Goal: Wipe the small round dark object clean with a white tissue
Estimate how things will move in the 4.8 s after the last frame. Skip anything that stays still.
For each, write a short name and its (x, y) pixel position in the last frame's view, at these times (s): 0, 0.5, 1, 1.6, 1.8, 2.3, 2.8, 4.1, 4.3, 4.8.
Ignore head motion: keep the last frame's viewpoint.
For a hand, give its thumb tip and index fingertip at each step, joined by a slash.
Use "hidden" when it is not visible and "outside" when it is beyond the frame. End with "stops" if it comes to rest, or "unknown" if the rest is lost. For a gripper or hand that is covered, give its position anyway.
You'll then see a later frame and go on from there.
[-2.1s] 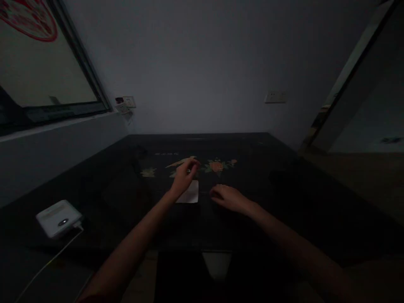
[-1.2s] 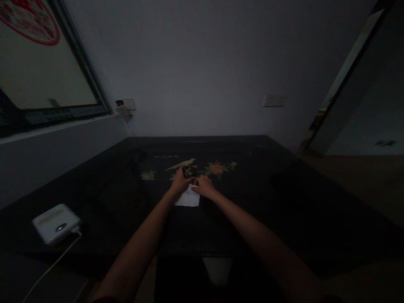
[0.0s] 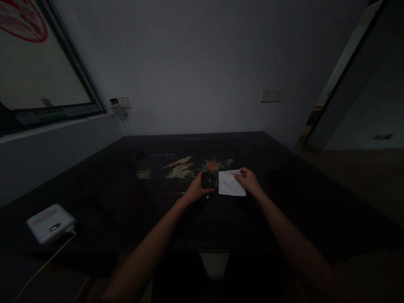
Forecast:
small round dark glass dish: (209, 181) (209, 182) (209, 181) (210, 176) (209, 178) (206, 173) (209, 175) stops
white tissue: (232, 183) (225, 181) (222, 179) (223, 175) (222, 176) (227, 172) (228, 168) (215, 178) (215, 177) (208, 181)
left hand: (214, 190)/(206, 171) (213, 192)/(207, 176) (213, 191)/(206, 173) (216, 185)/(205, 166) (214, 180)/(206, 168) (204, 172)/(206, 170) (201, 169)/(210, 170) unknown
right hand: (236, 177)/(235, 175) (225, 172)/(225, 171) (216, 179)/(218, 174) (221, 175)/(221, 172) (221, 175)/(220, 174) (228, 170)/(230, 167) (231, 167)/(231, 165) (210, 187)/(203, 181) (209, 189)/(202, 181) (204, 192)/(200, 182)

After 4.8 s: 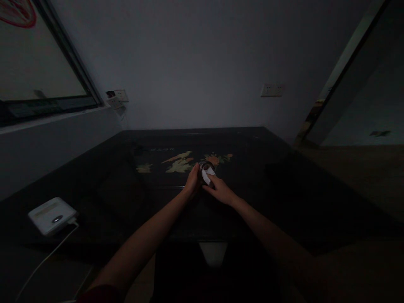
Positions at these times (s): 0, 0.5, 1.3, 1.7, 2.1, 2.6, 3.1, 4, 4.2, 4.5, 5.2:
right hand: (204, 186)/(200, 176) (214, 182)/(202, 178) (202, 187)/(200, 175) (203, 186)/(200, 177) (206, 184)/(206, 177) (201, 191)/(201, 175) (199, 191)/(197, 178) (209, 190)/(203, 177) (206, 191)/(202, 177) (200, 192)/(200, 178) (206, 186)/(201, 179)

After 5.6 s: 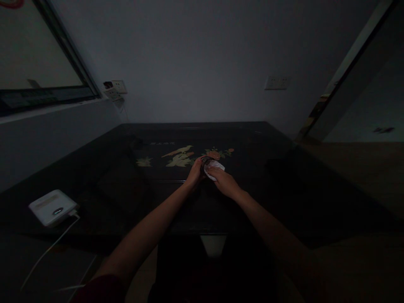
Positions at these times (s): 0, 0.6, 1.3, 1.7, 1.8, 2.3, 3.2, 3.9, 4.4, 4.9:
right hand: (215, 179)/(204, 171) (208, 182)/(203, 174) (206, 181)/(204, 178) (210, 180)/(205, 173) (211, 180)/(205, 171) (206, 183)/(203, 173) (207, 183)/(204, 173) (207, 183)/(204, 171) (202, 182)/(201, 172) (209, 181)/(205, 172)

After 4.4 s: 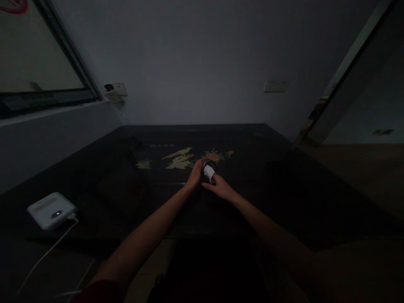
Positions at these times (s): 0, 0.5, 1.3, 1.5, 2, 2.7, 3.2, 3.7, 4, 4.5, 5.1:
right hand: (201, 184)/(201, 174) (209, 184)/(204, 174) (206, 183)/(203, 173) (205, 183)/(203, 179) (208, 182)/(203, 177) (209, 181)/(204, 174) (207, 178)/(205, 182) (217, 178)/(205, 173) (216, 180)/(205, 174) (209, 180)/(202, 176) (216, 179)/(207, 174)

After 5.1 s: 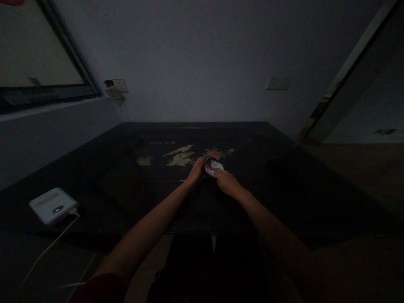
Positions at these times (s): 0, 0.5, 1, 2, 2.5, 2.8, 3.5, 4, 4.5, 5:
left hand: (203, 158)/(208, 157) (203, 158)/(209, 157) (203, 158)/(208, 157) (209, 163)/(212, 160) (207, 161)/(210, 162) stops

